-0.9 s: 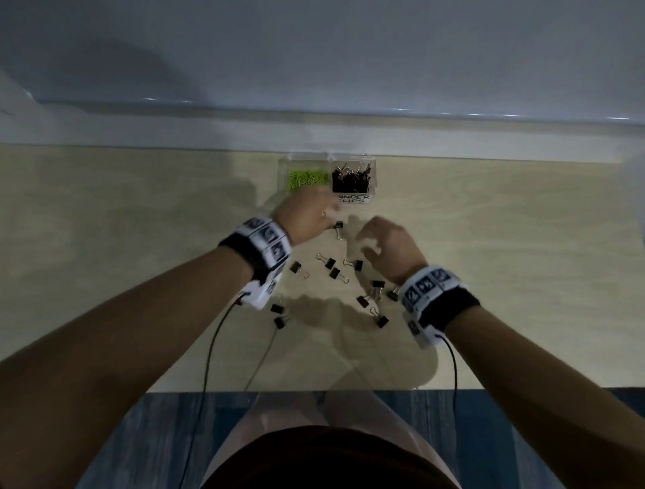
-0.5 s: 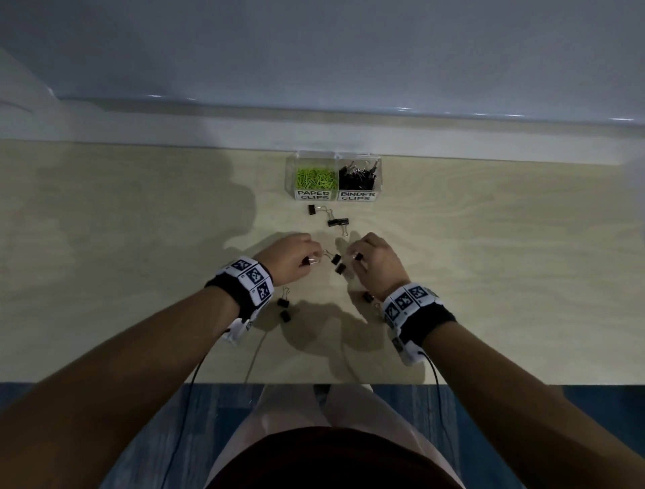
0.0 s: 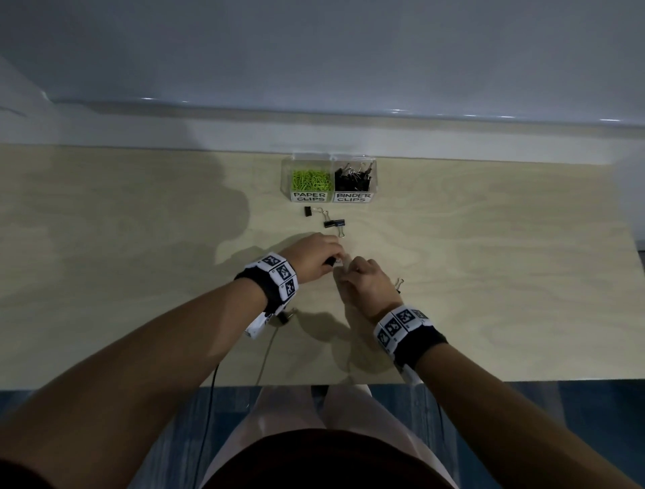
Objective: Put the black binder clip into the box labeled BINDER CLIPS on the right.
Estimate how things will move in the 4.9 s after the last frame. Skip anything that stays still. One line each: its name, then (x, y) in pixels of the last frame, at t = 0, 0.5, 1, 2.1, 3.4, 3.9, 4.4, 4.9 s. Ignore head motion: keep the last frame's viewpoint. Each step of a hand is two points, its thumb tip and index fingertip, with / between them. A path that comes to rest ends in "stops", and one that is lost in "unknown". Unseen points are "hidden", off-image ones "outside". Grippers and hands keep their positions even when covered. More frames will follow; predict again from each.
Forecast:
black binder clip: (331, 261) (345, 179) hidden hidden hidden hidden hidden hidden
black binder clip: (366, 218) (377, 176) hidden hidden hidden hidden hidden hidden
black binder clip: (379, 280) (379, 280) (379, 280) (379, 280) (379, 280) (379, 280) (385, 288) (395, 279)
left hand: (333, 262)/(344, 254) (352, 181)/(353, 169) (304, 220)/(316, 206) (256, 308)/(255, 300) (300, 268)/(311, 258) (285, 303)/(290, 301) (289, 325)/(289, 315) (297, 302)/(300, 297)
right hand: (342, 283)/(344, 285) (372, 182)/(369, 178) (345, 224)/(332, 217) (328, 227)/(325, 228) (412, 280)/(389, 277) (404, 292)/(401, 284) (391, 302)/(378, 286) (388, 284)/(393, 285)

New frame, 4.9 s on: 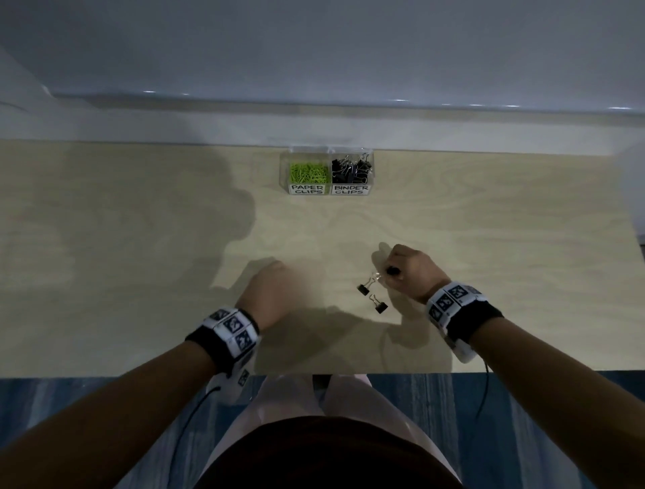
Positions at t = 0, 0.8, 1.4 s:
black binder clip: (363, 289) (363, 289) (356, 266)
black binder clip: (381, 307) (381, 307) (390, 277)
left hand: (294, 293)/(298, 288) (348, 190)/(351, 182) (356, 270)/(360, 264)
right hand: (385, 275)/(390, 276) (374, 185)/(370, 175) (387, 280)/(384, 278)

